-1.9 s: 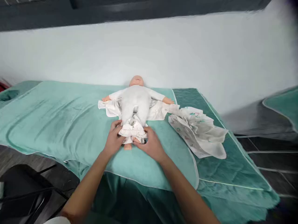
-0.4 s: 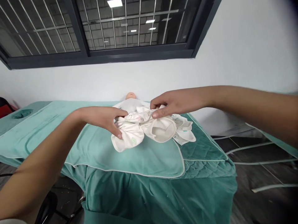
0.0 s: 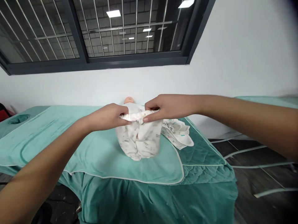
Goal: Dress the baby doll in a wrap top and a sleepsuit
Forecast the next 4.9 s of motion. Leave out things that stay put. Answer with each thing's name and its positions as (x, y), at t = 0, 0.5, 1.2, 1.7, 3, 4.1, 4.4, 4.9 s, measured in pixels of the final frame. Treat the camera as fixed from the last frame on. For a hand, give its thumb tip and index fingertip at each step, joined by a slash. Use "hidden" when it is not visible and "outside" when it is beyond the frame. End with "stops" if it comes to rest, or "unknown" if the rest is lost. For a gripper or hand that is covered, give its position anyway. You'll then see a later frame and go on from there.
baby doll with white cloth body: (130, 107) (130, 107) (130, 107) (130, 107) (125, 108) (92, 115) stops
white baby pants with olive print: (139, 134) (143, 138) (139, 121) (114, 136) (112, 135) (112, 135) (112, 135) (130, 120)
left hand: (132, 123)/(126, 124) (130, 117)/(118, 122) (137, 127)/(137, 125) (117, 122)/(114, 120) (122, 107)/(126, 110) (85, 118)/(86, 123) (95, 120)/(94, 119) (129, 122)/(129, 121)
right hand: (141, 123)/(154, 119) (156, 121)/(165, 123) (148, 88)/(148, 95) (135, 123)/(135, 122) (127, 99)/(133, 99) (107, 107)/(111, 111) (124, 115)/(128, 115) (131, 109)/(131, 111)

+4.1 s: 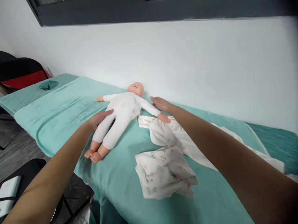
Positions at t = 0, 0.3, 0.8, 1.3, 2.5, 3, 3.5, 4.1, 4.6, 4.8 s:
white baby pants with olive print: (164, 172) (164, 172) (260, 189) outside hidden (9, 218) (15, 215) (23, 212) stops
cream baby top with faint print: (179, 138) (179, 138) (232, 155) (247, 151) hidden (17, 210) (21, 210) (27, 210) stops
white sleepsuit bottoms with teal print: outside outside outside outside outside outside outside (290, 184) (226, 147) (189, 140)
left hand: (114, 110)/(113, 115) (131, 122)/(129, 117) (225, 169)/(223, 163) outside unknown
right hand: (150, 97)/(151, 104) (177, 121)/(181, 122) (259, 141)/(237, 138) outside/(287, 178) (220, 186)/(207, 176) (216, 189)/(201, 179) (232, 210)/(218, 198) outside outside (226, 188)/(225, 177)

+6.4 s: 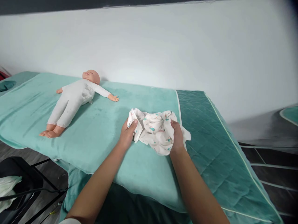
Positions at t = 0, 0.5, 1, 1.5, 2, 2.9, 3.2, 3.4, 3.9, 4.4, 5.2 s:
white wrap top with teal print: (154, 129) (162, 128) (142, 122) (143, 123) (143, 124) (139, 135) (139, 131) (154, 139) (145, 137) (147, 129) (137, 132)
white sleepsuit bottoms with teal print: (159, 132) (145, 132) (205, 125) (196, 137) (195, 131) (204, 139) stops
left hand: (137, 120)/(137, 115) (145, 128)/(145, 124) (122, 112)/(124, 109) (122, 112)/(124, 108) (122, 112)/(126, 108) (144, 128)/(139, 123) (119, 104)/(128, 100) (128, 106)/(136, 109) (97, 109)/(117, 106) (99, 109)/(100, 106) (129, 120)/(128, 116)
right hand: (167, 119)/(163, 122) (144, 130)/(154, 116) (207, 124)/(225, 115) (194, 132)/(199, 124) (196, 137)/(195, 123) (145, 123)/(140, 114) (139, 125)/(151, 124) (141, 138)/(169, 138) (187, 123)/(180, 114) (213, 128)/(199, 129) (140, 124)/(142, 117)

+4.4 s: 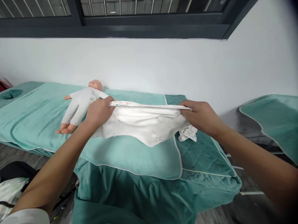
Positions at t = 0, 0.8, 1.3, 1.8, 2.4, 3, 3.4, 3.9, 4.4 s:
white wrap top with teal print: (145, 122) (136, 128) (137, 123) (137, 120) (136, 120) (135, 119) (135, 119) (134, 119) (138, 118)
left hand: (113, 105)/(112, 104) (131, 117)/(130, 115) (132, 109)/(130, 103) (132, 107)/(128, 103) (131, 110)/(127, 106) (130, 115)/(125, 109) (123, 118)/(125, 114) (108, 119)/(108, 117) (111, 117)/(111, 112)
right hand: (184, 111)/(178, 114) (140, 120)/(141, 116) (140, 112)/(144, 106) (139, 109)/(144, 105) (138, 111)/(143, 107) (135, 121)/(140, 114) (133, 129)/(135, 121) (124, 108)/(128, 104) (127, 105)/(130, 101)

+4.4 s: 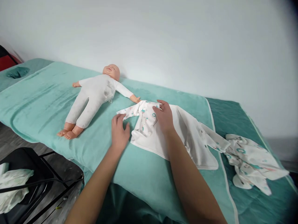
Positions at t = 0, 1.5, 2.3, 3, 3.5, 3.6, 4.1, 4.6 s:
white wrap top with teal print: (170, 133) (174, 134) (166, 134) (166, 133) (168, 133) (169, 133) (165, 134) (162, 133)
left hand: (128, 123)/(129, 116) (141, 144)/(149, 141) (120, 127)/(116, 123) (134, 131)/(136, 130) (150, 144)/(145, 150) (150, 143)/(144, 150) (134, 134)/(131, 143) (127, 133)/(125, 141)
right hand: (154, 107)/(156, 101) (160, 111)/(161, 109) (154, 108)/(154, 102) (155, 118)/(154, 109) (182, 129)/(184, 120) (182, 129)/(184, 119) (193, 128)/(197, 122) (218, 139)/(214, 132)

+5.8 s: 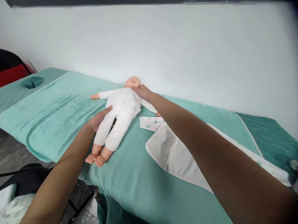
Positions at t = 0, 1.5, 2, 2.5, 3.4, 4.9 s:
baby doll with white cloth body: (122, 106) (213, 145) (217, 148) (223, 148) (214, 147) (216, 141)
white wrap top with teal print: (186, 156) (207, 163) (189, 156) (193, 154) (192, 156) (267, 181)
left hand: (113, 105)/(118, 115) (186, 131)/(186, 136) (173, 129)/(170, 125) (163, 123)/(162, 124) (168, 122)/(165, 122) (227, 123)/(225, 128)
right hand: (131, 87)/(136, 88) (178, 124)/(178, 117) (179, 122)/(178, 116) (180, 126)/(180, 122) (175, 124)/(178, 120) (283, 151)/(267, 137)

